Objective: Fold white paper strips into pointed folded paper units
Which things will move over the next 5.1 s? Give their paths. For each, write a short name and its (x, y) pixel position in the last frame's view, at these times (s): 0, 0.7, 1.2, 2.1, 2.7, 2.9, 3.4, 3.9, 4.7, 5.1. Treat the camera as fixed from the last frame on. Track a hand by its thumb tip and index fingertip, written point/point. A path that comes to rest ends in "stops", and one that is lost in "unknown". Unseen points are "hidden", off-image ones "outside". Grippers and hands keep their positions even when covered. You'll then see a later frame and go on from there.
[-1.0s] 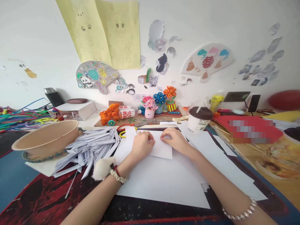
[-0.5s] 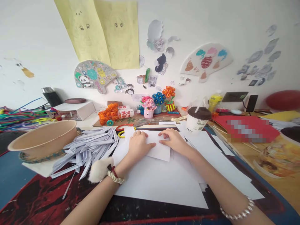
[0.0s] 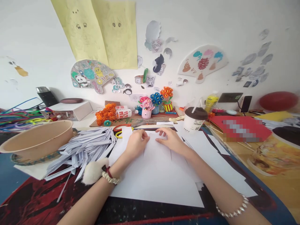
small white paper sheet: (156, 146) (150, 133) (152, 138) (152, 140) (155, 142) (154, 143) (154, 144) (154, 144) (155, 150) (157, 150)
left hand: (147, 137)/(147, 139) (140, 121)/(145, 128) (152, 128)/(154, 129) (151, 133)/(150, 137) (155, 134)/(156, 134) (155, 134)/(154, 136) (155, 134)/(154, 138) (155, 134)/(154, 137) (149, 131)/(146, 141) (150, 130)/(149, 139)
right hand: (157, 139)/(156, 134) (158, 131)/(158, 135) (156, 133)/(155, 134) (154, 136)/(152, 133) (157, 132)/(160, 139) (158, 132)/(157, 134) (160, 131)/(160, 138) (159, 132)/(159, 139) (157, 136)/(161, 144) (159, 135)/(162, 143)

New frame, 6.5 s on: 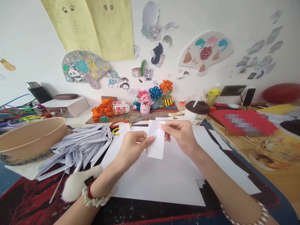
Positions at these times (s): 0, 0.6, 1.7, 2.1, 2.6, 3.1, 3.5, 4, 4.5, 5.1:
small white paper sheet: (156, 139) (159, 132) (153, 136) (153, 148) (155, 150) (160, 140) (156, 137) (160, 156) (154, 149) (151, 138)
left hand: (158, 137)/(151, 148) (155, 139)/(152, 149) (154, 133)/(151, 139) (155, 144)/(145, 151) (153, 140)/(150, 148) (147, 141)/(143, 149) (150, 132)/(147, 140) (156, 138)/(151, 147) (150, 134)/(144, 141) (146, 130)/(144, 133)
right hand: (161, 126)/(165, 135) (167, 120)/(168, 128) (160, 124)/(162, 133) (153, 136)/(153, 136) (154, 136)/(157, 139) (164, 127)/(167, 129) (160, 128)/(163, 130) (158, 144)/(162, 150) (159, 144)/(167, 150) (152, 134)/(152, 139)

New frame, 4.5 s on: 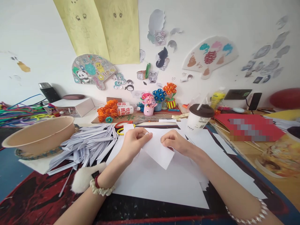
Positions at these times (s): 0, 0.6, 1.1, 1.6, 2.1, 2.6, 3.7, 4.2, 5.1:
small white paper sheet: (158, 149) (156, 139) (155, 140) (155, 146) (155, 146) (156, 147) (156, 148) (157, 146) (158, 143)
left hand: (155, 134)/(148, 141) (151, 131)/(148, 133) (151, 137)/(150, 138) (153, 137)/(153, 139) (152, 138)/(153, 140) (153, 139)/(153, 141) (152, 142)/(153, 144) (151, 141)/(153, 143) (151, 140)/(153, 142)
right hand: (163, 145)/(170, 150) (157, 134)/(156, 139) (157, 136)/(156, 137) (154, 138)/(154, 141) (154, 140)/(153, 140) (152, 141)/(153, 143) (154, 141)/(153, 143) (157, 139)/(155, 141) (160, 136)/(158, 138)

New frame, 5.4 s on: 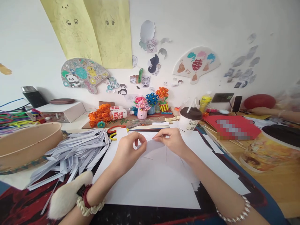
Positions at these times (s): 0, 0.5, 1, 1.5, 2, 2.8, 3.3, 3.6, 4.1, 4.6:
small white paper sheet: (152, 146) (152, 145) (151, 146) (150, 148) (150, 146) (146, 138) (149, 144) (149, 144) (149, 144) (151, 150)
left hand: (143, 144)/(145, 146) (143, 142)/(145, 145) (144, 141)/(145, 143) (144, 143)/(145, 146) (143, 142)/(144, 144) (146, 138)/(148, 137) (146, 141)/(146, 141) (145, 141)/(146, 143) (145, 143)/(146, 145) (146, 144)/(147, 147)
right hand: (153, 138)/(153, 140) (155, 136)/(155, 139) (153, 139)/(152, 141) (152, 140)/(151, 142) (156, 135)/(157, 137) (149, 139)/(146, 143) (150, 138)/(150, 141) (150, 138)/(151, 141) (150, 138)/(151, 141) (147, 146)/(146, 146)

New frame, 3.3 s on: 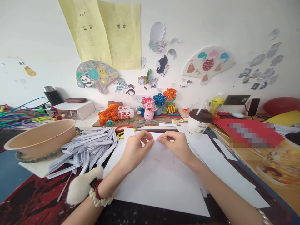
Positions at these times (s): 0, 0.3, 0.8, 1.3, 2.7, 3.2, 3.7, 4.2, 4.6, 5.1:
small white paper sheet: (157, 144) (157, 144) (156, 144) (158, 150) (161, 143) (159, 150) (159, 148) (157, 143) (155, 140) (158, 142)
left hand: (153, 140)/(154, 141) (152, 141)/(153, 143) (152, 142)/(153, 145) (153, 144)/(154, 147) (150, 142)/(152, 145) (152, 144)/(154, 145) (151, 144)/(153, 146) (150, 136)/(150, 138) (145, 135)/(147, 138) (160, 151)/(156, 135)
right hand: (158, 138)/(158, 141) (158, 138)/(158, 141) (158, 138)/(158, 142) (154, 145)/(153, 146) (167, 133)/(168, 134) (156, 144)/(156, 146) (161, 138)/(161, 140) (163, 136)/(162, 136) (161, 135)/(163, 141) (157, 137)/(167, 145)

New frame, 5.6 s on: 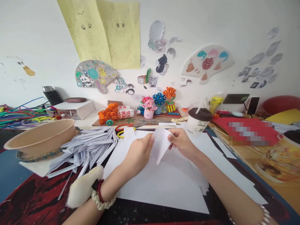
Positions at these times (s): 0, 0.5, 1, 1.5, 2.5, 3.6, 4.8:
small white paper sheet: (160, 144) (158, 150) (160, 159) (159, 164) (159, 167) (161, 156) (164, 161)
left hand: (153, 138)/(156, 143) (156, 135)/(156, 139) (158, 140)/(155, 141) (157, 144)/(156, 149) (158, 143)/(157, 147) (151, 142)/(145, 154) (151, 146)/(147, 158)
right hand: (168, 135)/(172, 144) (160, 138)/(159, 141) (159, 144)/(160, 146) (159, 145)/(158, 149) (158, 143)/(160, 147) (162, 138)/(160, 140) (159, 141)/(159, 132)

